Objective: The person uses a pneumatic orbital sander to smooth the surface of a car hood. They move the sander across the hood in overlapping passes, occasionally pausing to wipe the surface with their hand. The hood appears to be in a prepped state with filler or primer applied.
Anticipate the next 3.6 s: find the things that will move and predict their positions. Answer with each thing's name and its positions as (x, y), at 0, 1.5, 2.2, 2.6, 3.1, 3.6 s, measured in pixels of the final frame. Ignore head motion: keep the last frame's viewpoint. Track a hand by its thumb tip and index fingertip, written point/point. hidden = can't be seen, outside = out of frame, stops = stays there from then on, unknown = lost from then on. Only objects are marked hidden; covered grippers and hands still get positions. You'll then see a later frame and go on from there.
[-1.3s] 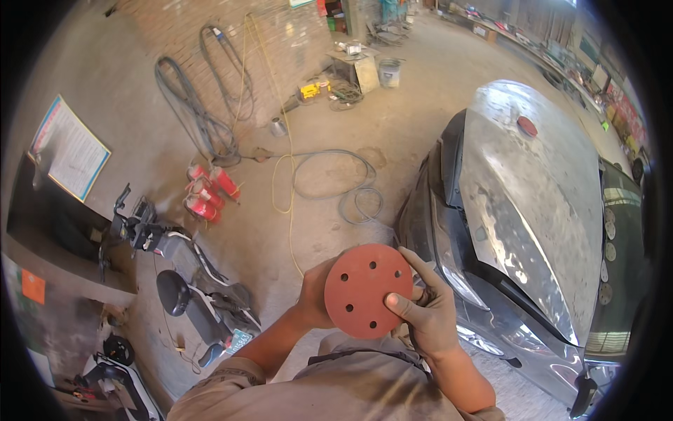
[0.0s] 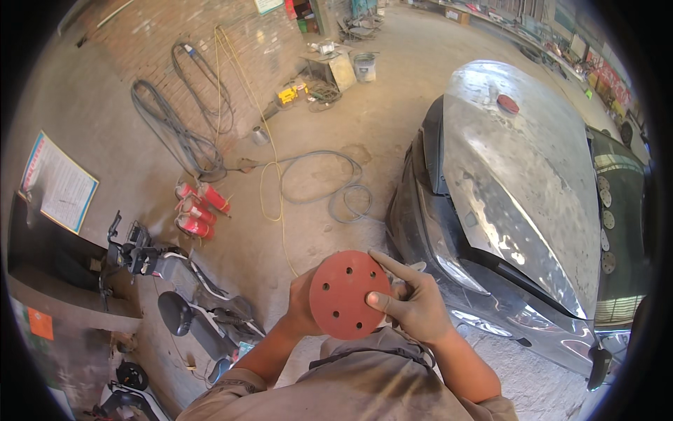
pneumatic orbital sander with red disc: (350, 295) (470, 312) (521, 291) (539, 281) (514, 258) (517, 263)
left hand: (356, 311)/(342, 266) (460, 336)/(468, 294) (528, 300)/(515, 300) (526, 297)/(529, 281) (527, 278)/(535, 253) (529, 275)/(538, 253)
right hand: (365, 299)/(372, 259) (486, 312)/(499, 269) (495, 322)/(512, 303) (532, 286)/(549, 278) (506, 271)/(518, 269) (512, 267)/(523, 266)

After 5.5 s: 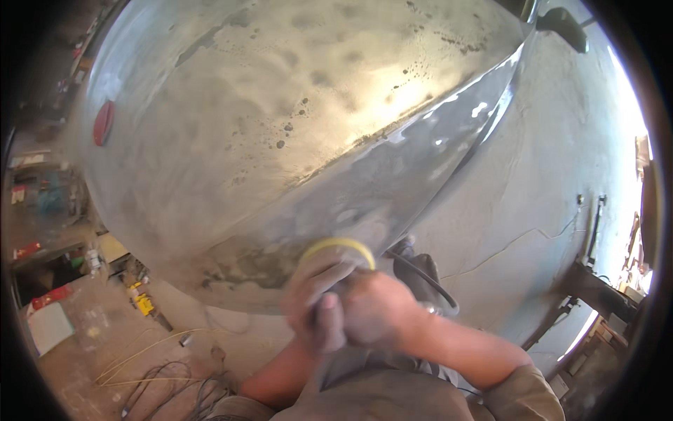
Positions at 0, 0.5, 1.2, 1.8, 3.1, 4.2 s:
pneumatic orbital sander with red disc: (339, 276) (332, 271) (314, 280) (326, 274) (278, 299) (289, 287)
left hand: (327, 299)/(341, 267) (301, 306)/(320, 284) (286, 315)/(300, 290) (296, 306)/(315, 288) (239, 327)/(260, 311) (262, 302)/(281, 290)
right hand: (334, 317)/(331, 308) (322, 325)/(334, 325) (302, 331)/(311, 333) (307, 317)/(328, 324) (268, 338)/(269, 332) (294, 330)/(279, 312)

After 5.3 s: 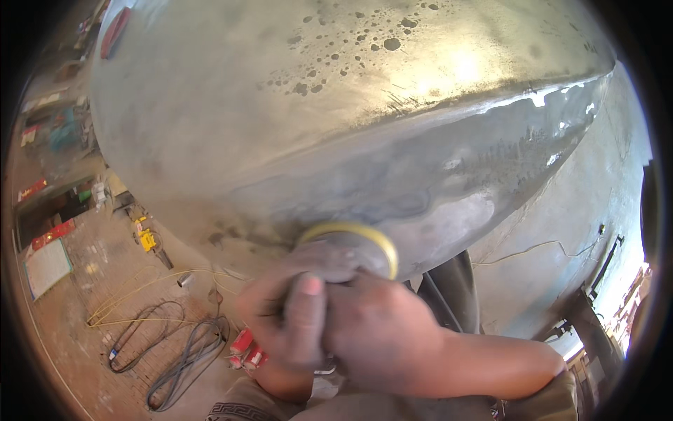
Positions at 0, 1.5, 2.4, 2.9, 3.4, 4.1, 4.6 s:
pneumatic orbital sander with red disc: (343, 261) (346, 263) (353, 271) (430, 259) (477, 221) (441, 245) (510, 219)
left hand: (305, 282)/(334, 266) (309, 298)/(335, 273) (316, 310)/(342, 291) (424, 300)/(434, 280) (490, 258)/(493, 236) (420, 274)/(428, 262) (531, 206)/(524, 188)
right hand: (332, 325)/(329, 309) (329, 328)/(324, 311) (340, 335)/(335, 316) (409, 328)/(408, 310) (443, 309)/(444, 287) (406, 313)/(411, 286) (482, 260)/(487, 230)

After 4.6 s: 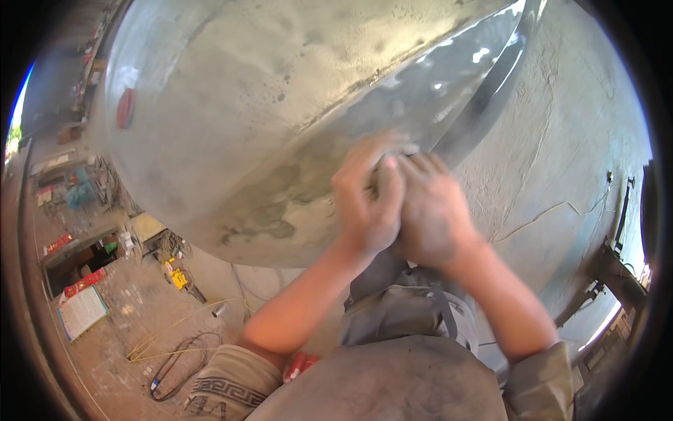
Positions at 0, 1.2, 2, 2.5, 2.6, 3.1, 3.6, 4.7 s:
pneumatic orbital sander with red disc: (394, 174) (392, 190) (429, 155) (412, 162) (438, 151) (376, 186) (397, 171) (424, 151)
left hand: (392, 157)/(400, 147) (228, 109)/(204, 88) (228, 110)/(202, 89) stops
right hand: (391, 212)/(381, 188) (388, 182)/(410, 170) (419, 142)/(452, 133) (413, 147)/(442, 138) (429, 145)/(458, 140) (372, 180)/(398, 170) (400, 154)/(431, 145) (420, 131)/(451, 125)

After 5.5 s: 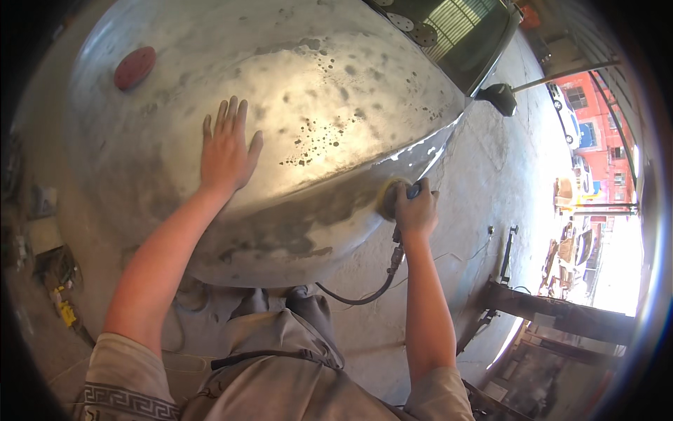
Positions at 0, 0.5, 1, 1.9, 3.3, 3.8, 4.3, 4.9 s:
pneumatic orbital sander with red disc: (400, 198) (390, 210) (383, 215) (382, 216) (372, 220) (373, 222) (365, 227) (364, 225)
right hand: (401, 186)/(415, 184) (389, 199)/(404, 194) (381, 203)/(397, 194) (380, 209)/(395, 198) (369, 216)/(385, 200) (369, 216)/(385, 200) (363, 218)/(378, 200) (360, 220)/(375, 203)

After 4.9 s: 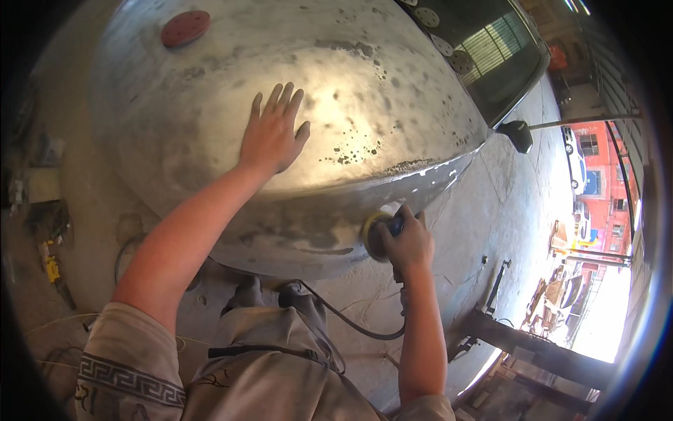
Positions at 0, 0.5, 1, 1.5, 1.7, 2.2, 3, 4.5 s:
pneumatic orbital sander with red disc: (384, 233) (378, 238) (375, 241) (378, 237) (379, 236) (374, 237) (370, 241) (351, 249)
right hand: (381, 227)/(397, 213) (379, 230)/(395, 219) (373, 231)/(389, 220) (376, 231)/(393, 221) (376, 231)/(393, 222) (371, 232)/(388, 223) (366, 233)/(382, 221) (347, 249)/(364, 234)

